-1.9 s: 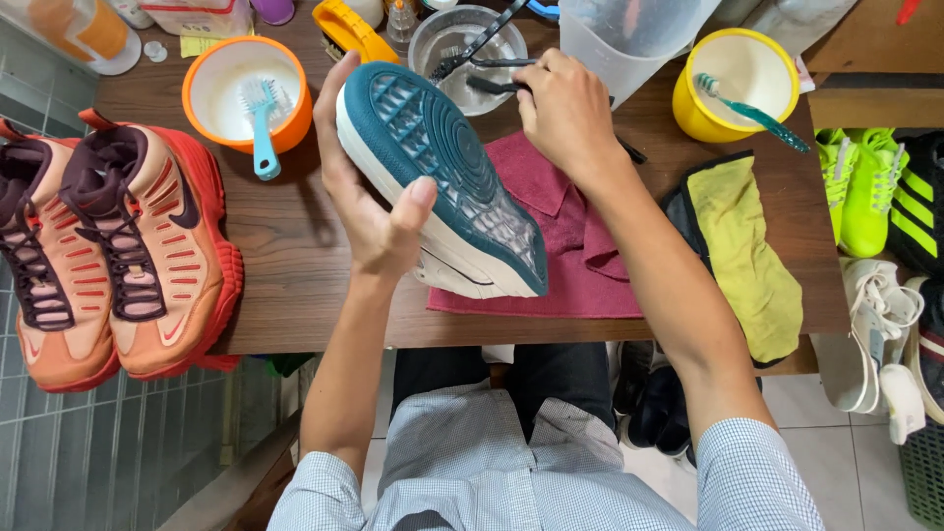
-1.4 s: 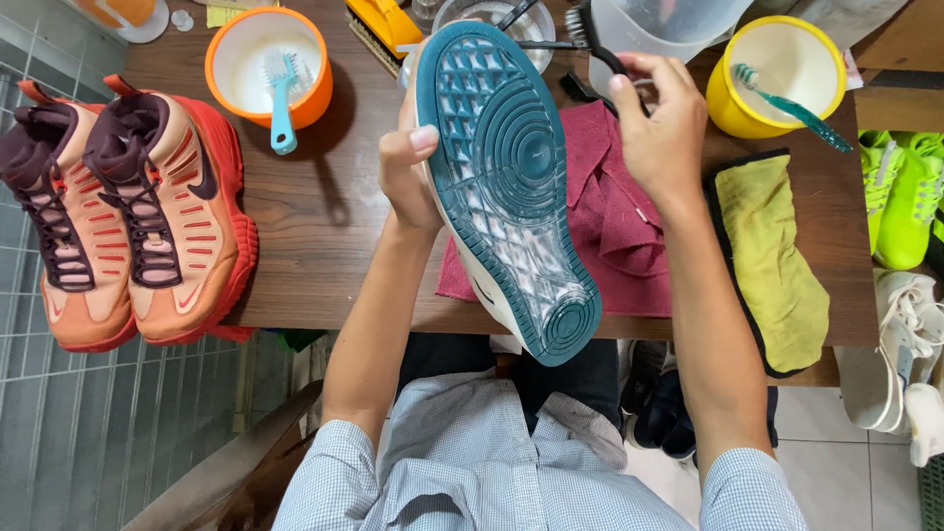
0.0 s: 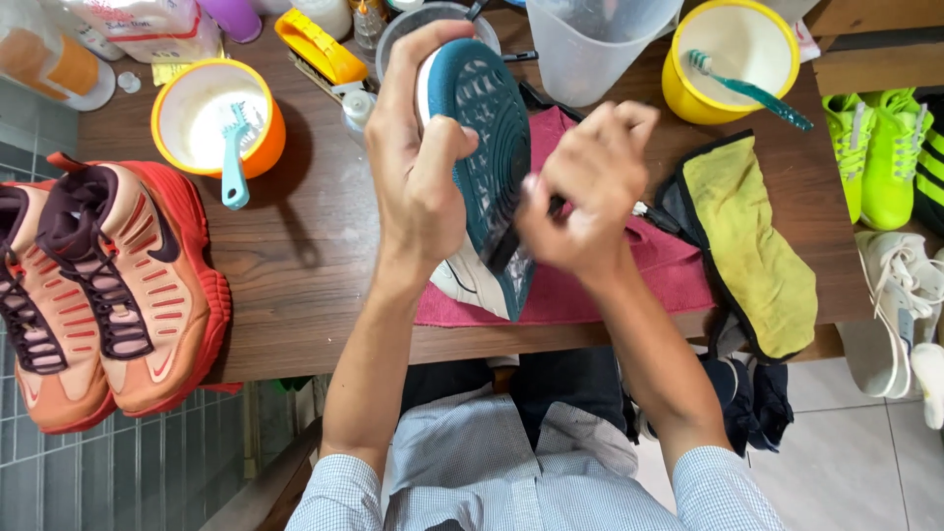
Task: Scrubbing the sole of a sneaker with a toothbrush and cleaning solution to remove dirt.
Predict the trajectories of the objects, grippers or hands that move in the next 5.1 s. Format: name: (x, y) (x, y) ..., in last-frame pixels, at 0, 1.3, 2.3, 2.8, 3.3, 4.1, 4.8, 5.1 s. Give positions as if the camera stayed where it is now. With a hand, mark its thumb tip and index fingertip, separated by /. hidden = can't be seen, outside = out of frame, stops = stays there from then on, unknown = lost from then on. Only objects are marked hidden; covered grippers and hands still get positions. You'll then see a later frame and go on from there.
white sneaker with teal sole: (484, 180) (488, 179) (483, 183) (483, 188) (478, 184) (482, 181) (484, 138) (484, 124)
black scrubbing toothbrush: (540, 209) (559, 187) (544, 216) (551, 200) (554, 195) (545, 220) (536, 191) (528, 175)
left hand: (467, 134)/(471, 39) (438, 72)/(467, 38) (428, 83)/(462, 48) (430, 91)/(459, 49) (415, 81)/(444, 42) (422, 74)/(459, 39) (446, 10)/outside (425, 3)/outside
right hand: (537, 176)/(556, 202) (554, 151)/(571, 184) (525, 180)/(557, 209) (545, 169)/(561, 195) (550, 162)/(563, 189) (533, 193)/(556, 216) (524, 166)/(548, 184) (519, 158)/(533, 172)

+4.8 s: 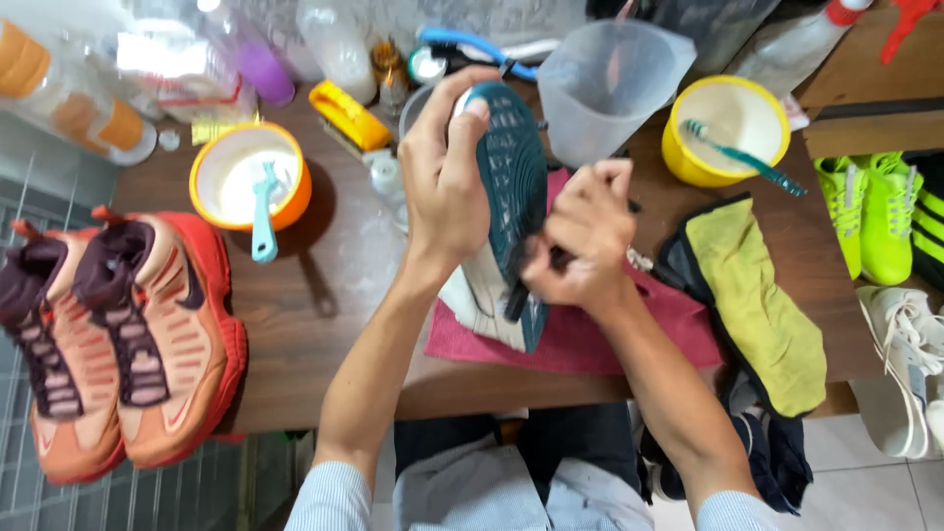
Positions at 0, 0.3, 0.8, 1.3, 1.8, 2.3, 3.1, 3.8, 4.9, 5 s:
white sneaker with teal sole: (504, 211) (503, 196) (508, 206) (510, 206) (497, 206) (472, 214) (473, 213) (489, 217) stops
black scrubbing toothbrush: (552, 257) (543, 242) (565, 236) (578, 218) (571, 241) (546, 257) (533, 278) (544, 268) (551, 271) (568, 243)
left hand: (475, 106)/(503, 83) (455, 96)/(479, 75) (458, 106)/(474, 61) (459, 111)/(485, 80) (456, 106)/(499, 79) (424, 115)/(462, 88) (442, 133)/(458, 103) (453, 135)/(470, 102) stops
right hand: (540, 235)/(562, 251) (536, 227)/(548, 238) (550, 209)/(570, 233) (563, 187)/(581, 217) (567, 220)/(569, 253) (538, 224)/(555, 260) (528, 259)/(543, 268) (542, 245)/(549, 264) (539, 247)/(556, 267) (555, 215)/(577, 238)

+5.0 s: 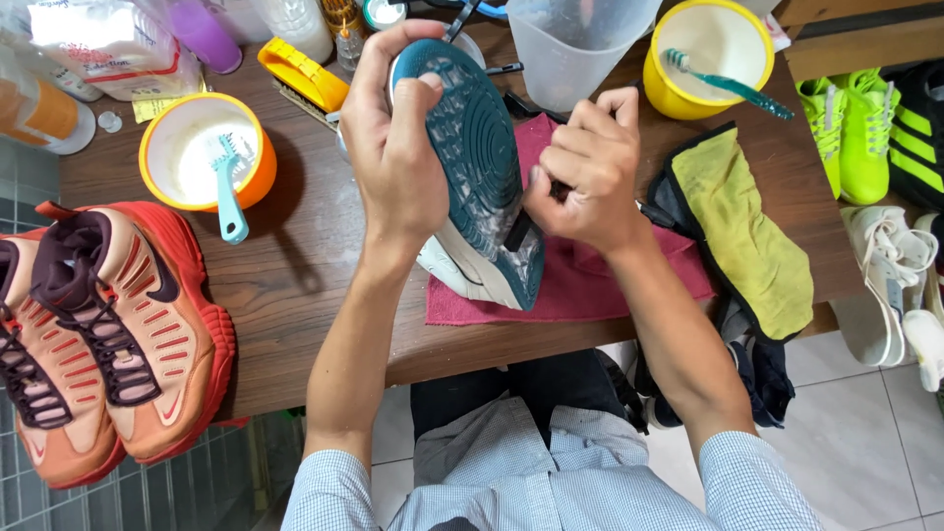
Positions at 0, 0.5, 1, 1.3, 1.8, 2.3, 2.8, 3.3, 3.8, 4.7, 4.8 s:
black scrubbing toothbrush: (555, 190) (549, 202) (542, 227) (552, 209) (560, 198) (548, 224) (555, 217) (563, 199) (552, 231) (549, 242) (567, 209)
right hand: (539, 161)/(563, 185) (546, 181)/(558, 200) (528, 203)/(544, 222) (546, 190)/(558, 205) (545, 167)/(567, 193) (542, 201)/(554, 218) (549, 195)/(558, 213) (551, 178)/(569, 196) (543, 206)/(554, 225) (531, 216)/(548, 237) (558, 185)/(575, 201)

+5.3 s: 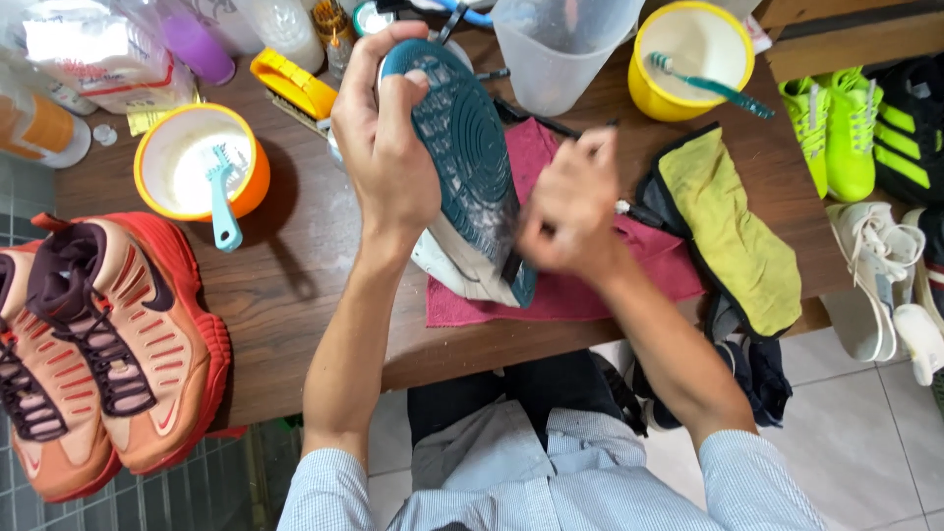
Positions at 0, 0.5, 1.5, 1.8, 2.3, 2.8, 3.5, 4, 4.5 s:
black scrubbing toothbrush: (544, 229) (543, 233) (548, 231) (564, 211) (559, 221) (564, 209) (549, 237) (552, 234) (567, 212)
right hand: (543, 205)/(548, 224) (535, 208)/(544, 229) (546, 207)/(555, 226) (552, 182)/(570, 209) (556, 198)/(563, 216) (547, 181)/(566, 207) (542, 217)/(551, 234) (550, 215)/(550, 229) (553, 185)/(571, 207)

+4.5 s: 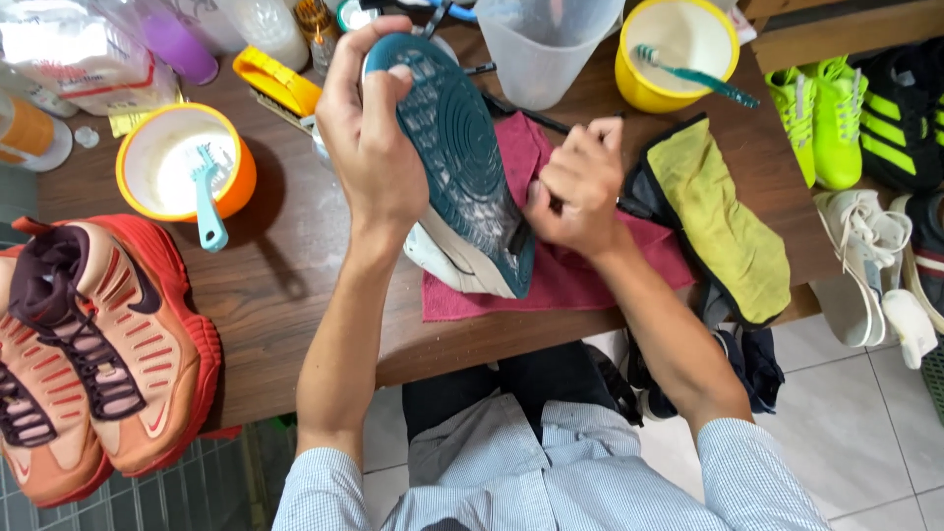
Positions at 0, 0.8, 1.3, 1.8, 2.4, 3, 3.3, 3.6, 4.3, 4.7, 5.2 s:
white sneaker with teal sole: (454, 165) (454, 167) (456, 162) (455, 161) (444, 160) (420, 178) (430, 175) (432, 180) (360, 232) (361, 215) (380, 215)
black scrubbing toothbrush: (553, 204) (544, 228) (553, 213) (550, 223) (546, 224) (537, 217) (536, 212) (535, 214) (484, 97) (451, 74) (480, 79)
left hand: (391, 70)/(410, 31) (398, 74)/(417, 32) (400, 74)/(414, 30) (397, 69)/(415, 28) (367, 68)/(398, 25) (335, 96)/(359, 47) (348, 91)/(373, 47) (346, 99)/(370, 55) (222, 175)/(234, 124) (245, 171)/(219, 114) (264, 151)/(250, 95)
right hand: (539, 176)/(558, 198) (544, 207)/(549, 223) (540, 185)/(556, 206) (548, 205)/(553, 219) (530, 199)/(553, 224) (522, 192)/(540, 216) (518, 186)/(538, 210) (521, 191)/(537, 213) (468, 92)/(467, 77) (452, 81)/(430, 67) (479, 90)/(469, 62)

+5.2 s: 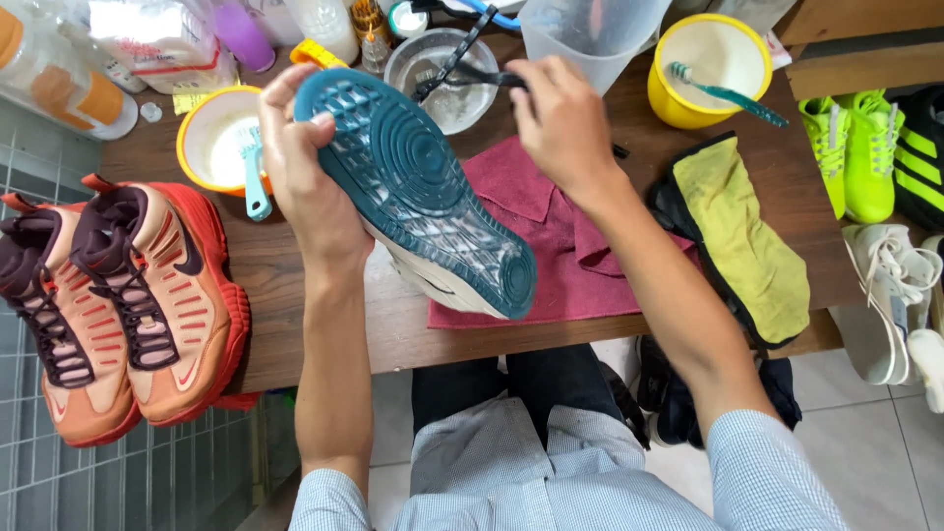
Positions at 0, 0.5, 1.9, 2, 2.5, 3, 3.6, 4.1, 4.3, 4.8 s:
white sneaker with teal sole: (417, 193) (463, 190) (476, 182) (474, 184) (472, 185) (475, 188) stops
black scrubbing toothbrush: (519, 81) (583, 244) (563, 207) (548, 235) (550, 229) (563, 215) (555, 235) (562, 216) (560, 228) (568, 214)
left hand: (322, 123)/(315, 73) (381, 100)/(407, 51) (409, 93)/(430, 52) (404, 92)/(426, 51) (400, 96)/(419, 52) (399, 99)/(421, 52) (405, 97)/(422, 51) stops
right hand: (517, 91)/(510, 65) (580, 220)/(592, 251) (548, 187)/(561, 204) (532, 215)/(547, 232) (537, 211)/(549, 224) (549, 195)/(566, 213) (539, 216)/(554, 235) (551, 200)/(568, 216) (548, 212)/(564, 225) (555, 197)/(573, 214)

